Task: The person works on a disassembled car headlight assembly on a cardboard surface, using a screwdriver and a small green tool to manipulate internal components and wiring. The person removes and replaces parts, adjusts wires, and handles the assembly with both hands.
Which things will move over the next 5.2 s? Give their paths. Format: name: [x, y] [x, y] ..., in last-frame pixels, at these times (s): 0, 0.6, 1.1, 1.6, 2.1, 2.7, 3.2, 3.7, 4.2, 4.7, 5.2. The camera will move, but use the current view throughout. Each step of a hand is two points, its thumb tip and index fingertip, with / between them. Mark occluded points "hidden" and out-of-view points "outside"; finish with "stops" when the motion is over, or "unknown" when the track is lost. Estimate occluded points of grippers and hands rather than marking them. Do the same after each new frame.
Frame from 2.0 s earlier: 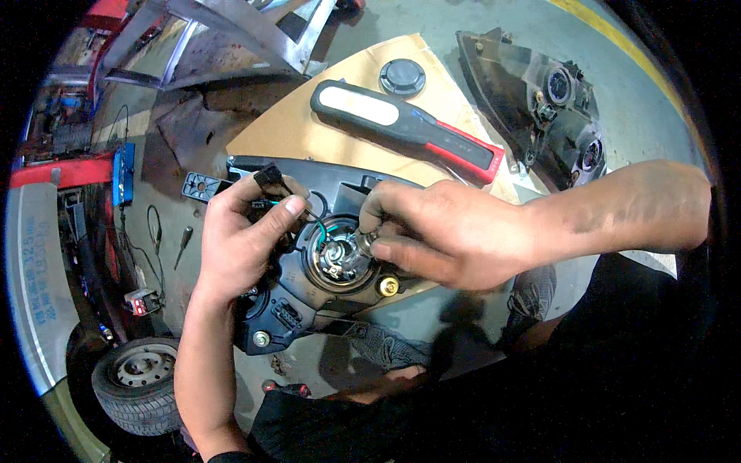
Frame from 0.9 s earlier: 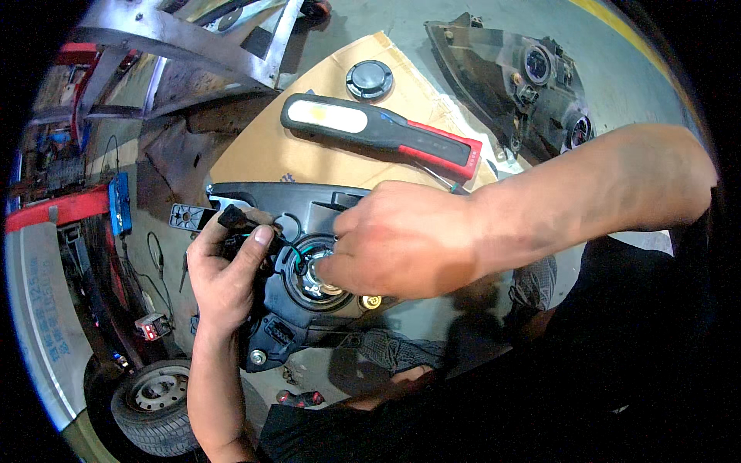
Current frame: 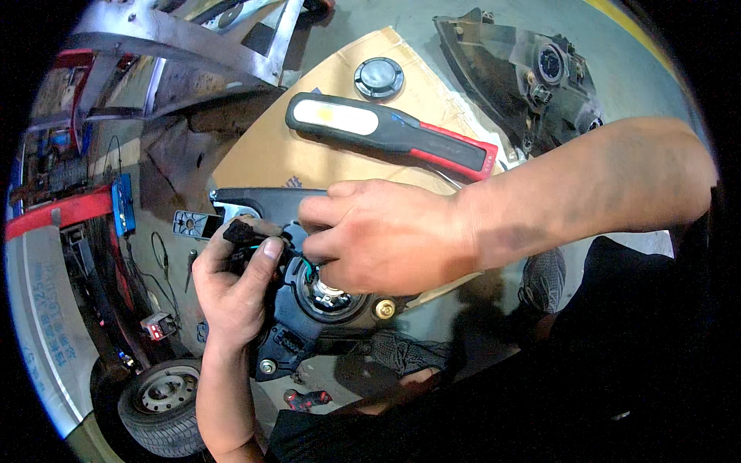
black connector with green wires: [240, 233] [246, 229] [241, 230] [239, 224] [239, 230] [236, 224] [241, 227] [244, 226] [241, 241] [243, 260] [233, 285]
left hand: [274, 239]/[273, 233] [281, 238]/[278, 231] [273, 238]/[270, 229] [273, 234]/[269, 222] [272, 237]/[268, 225] [271, 231]/[266, 219] [275, 234]/[271, 223] [277, 233]/[273, 218] [274, 242]/[271, 233] [278, 258]/[272, 245] [270, 277]/[254, 263]
right hand: [361, 281]/[358, 269] [357, 283]/[358, 275] [344, 276]/[342, 268] [352, 253]/[343, 250] [352, 270]/[344, 260] [351, 262]/[334, 254] [374, 250]/[360, 232] [360, 278]/[364, 263] [353, 268]/[305, 219] [342, 270]/[279, 220] [322, 280]/[267, 241]

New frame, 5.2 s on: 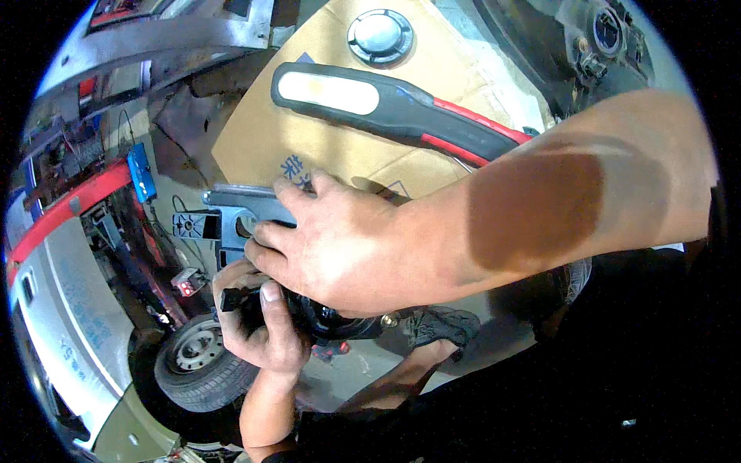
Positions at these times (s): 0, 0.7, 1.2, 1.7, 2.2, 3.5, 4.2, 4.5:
black headlight assembly: [322, 272] [312, 277] [304, 281] [301, 276] [301, 274] [305, 269] [312, 267] [311, 266]
black connector with green wires: [235, 299] [340, 345] stops
left hand: [269, 289]/[254, 270] [361, 342]/[327, 333] [365, 334]/[274, 329] [385, 328]/[277, 316] [386, 320]/[282, 307] [383, 323]/[289, 314] [377, 327]/[298, 311] [377, 330]/[294, 316]
right hand: [324, 283]/[265, 245] [323, 281]/[268, 249] [337, 289]/[276, 249] [341, 283]/[275, 241] [337, 267]/[275, 246] [316, 279]/[263, 255] [327, 307]/[273, 314] [338, 297]/[274, 310]

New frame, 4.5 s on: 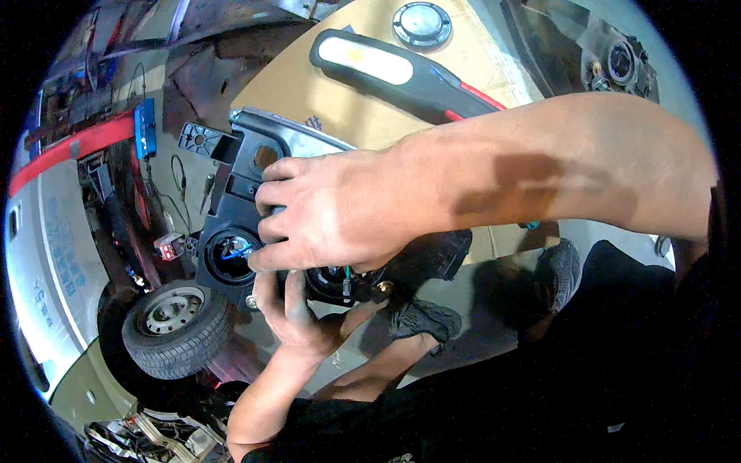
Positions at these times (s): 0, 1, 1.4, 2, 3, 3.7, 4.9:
black headlight assembly: [315, 220] [318, 224] [321, 223] [312, 211] [318, 200] stops
black connector with green wires: [347, 289] hidden hidden hidden [395, 214] [379, 199] [355, 206]
left hand: [368, 299]/[291, 261] [355, 303]/[282, 260] [350, 300]/[278, 264] [359, 285]/[273, 237] [362, 253]/[294, 188] [363, 246]/[293, 182] [372, 248]/[299, 182]
right hand: [337, 253]/[269, 254] [305, 265]/[260, 259] [302, 267]/[262, 260] [409, 231]/[399, 216] [421, 215]/[435, 193] [440, 192]/[407, 179] [408, 195]/[383, 180]

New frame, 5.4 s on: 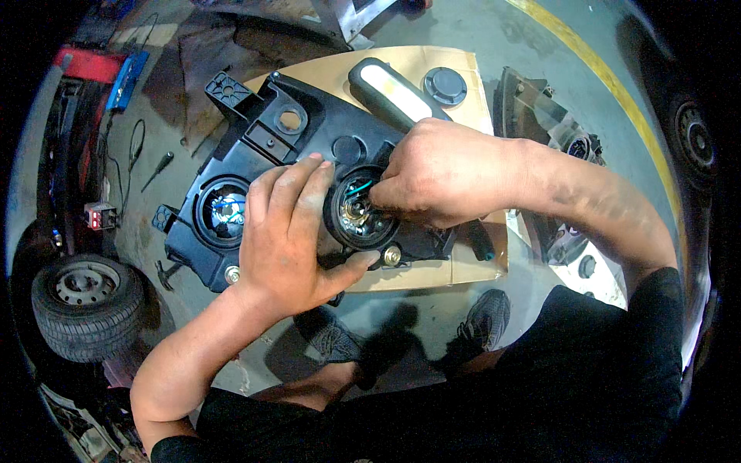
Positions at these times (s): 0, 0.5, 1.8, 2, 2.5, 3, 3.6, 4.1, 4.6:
black connector with green wires: [370, 203] [370, 212] [376, 215] [378, 208] [376, 218] [373, 213] stops
left hand: [355, 252]/[327, 164] [362, 269]/[327, 165] [355, 271]/[335, 175] [353, 273]/[336, 174] [349, 274]/[337, 172] [350, 271]/[334, 168] [353, 270]/[334, 166] [351, 271]/[338, 167] [365, 267]/[340, 169]
right hand: [416, 207]/[397, 196] [408, 215]/[391, 204] [404, 222]/[406, 215] [402, 218]/[403, 207] [395, 223]/[387, 207] [394, 223]/[386, 203] [389, 221]/[393, 206] [395, 222]/[391, 203] [409, 212]/[387, 194]

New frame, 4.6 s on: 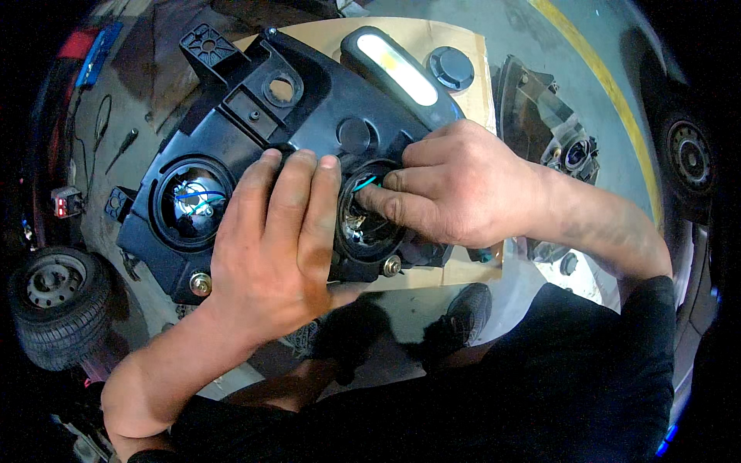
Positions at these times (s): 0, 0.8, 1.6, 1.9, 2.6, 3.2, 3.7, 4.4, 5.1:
black connector with green wires: [365, 211] [364, 206] [358, 195] [363, 195] [364, 199] [364, 197] stops
left hand: [353, 272]/[333, 160] [346, 272]/[336, 160] [344, 270]/[327, 156] [338, 268]/[333, 156] [339, 273]/[332, 157] [345, 267]/[339, 158] [345, 265]/[338, 162] [340, 263]/[339, 163] [347, 261]/[341, 150]
right hand: [410, 213]/[386, 192] [402, 216]/[392, 195] [434, 226]/[434, 209] [407, 207]/[410, 191] [415, 222]/[411, 203] [405, 224]/[416, 206] [410, 206]/[412, 192] [401, 218]/[411, 195] [398, 213]/[402, 188]

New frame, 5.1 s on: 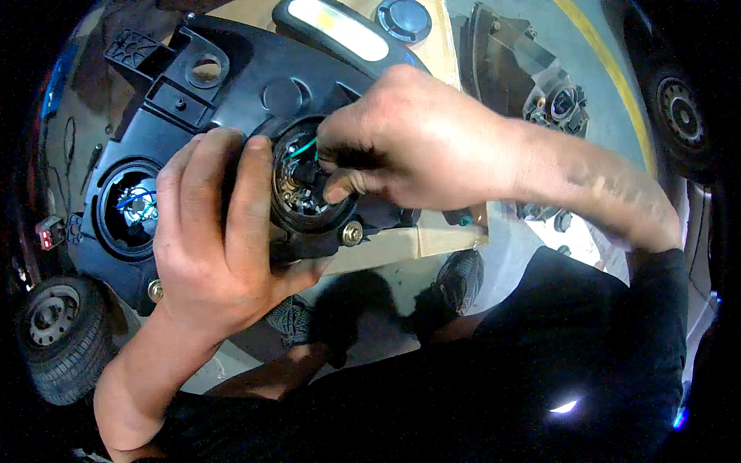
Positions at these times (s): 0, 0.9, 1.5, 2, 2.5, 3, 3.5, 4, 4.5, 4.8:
black connector with green wires: [308, 172] [305, 169] [300, 170] [304, 172] [307, 169] [303, 169] [306, 155] stops
round black dust cap: [403, 20] [403, 20] [403, 20] [403, 20] [403, 20] [403, 20] [409, 15] [398, 21] [418, 21] [418, 21]
left hand: [305, 249]/[263, 132] [300, 248]/[260, 131] [311, 248]/[256, 133] [316, 250]/[259, 130] [313, 243]/[265, 128] [304, 244]/[258, 136] [290, 243]/[247, 128] [223, 255]/[177, 144] [113, 247]/[70, 198] [104, 242]/[79, 204]
right hand: [352, 189]/[354, 160] [345, 176]/[347, 151] [340, 191]/[356, 169] [354, 188]/[345, 161] [347, 185]/[357, 162] [334, 188]/[334, 155] [414, 28]/outside [419, 46]/[377, 5] [453, 39]/outside [433, 80]/[408, 47]

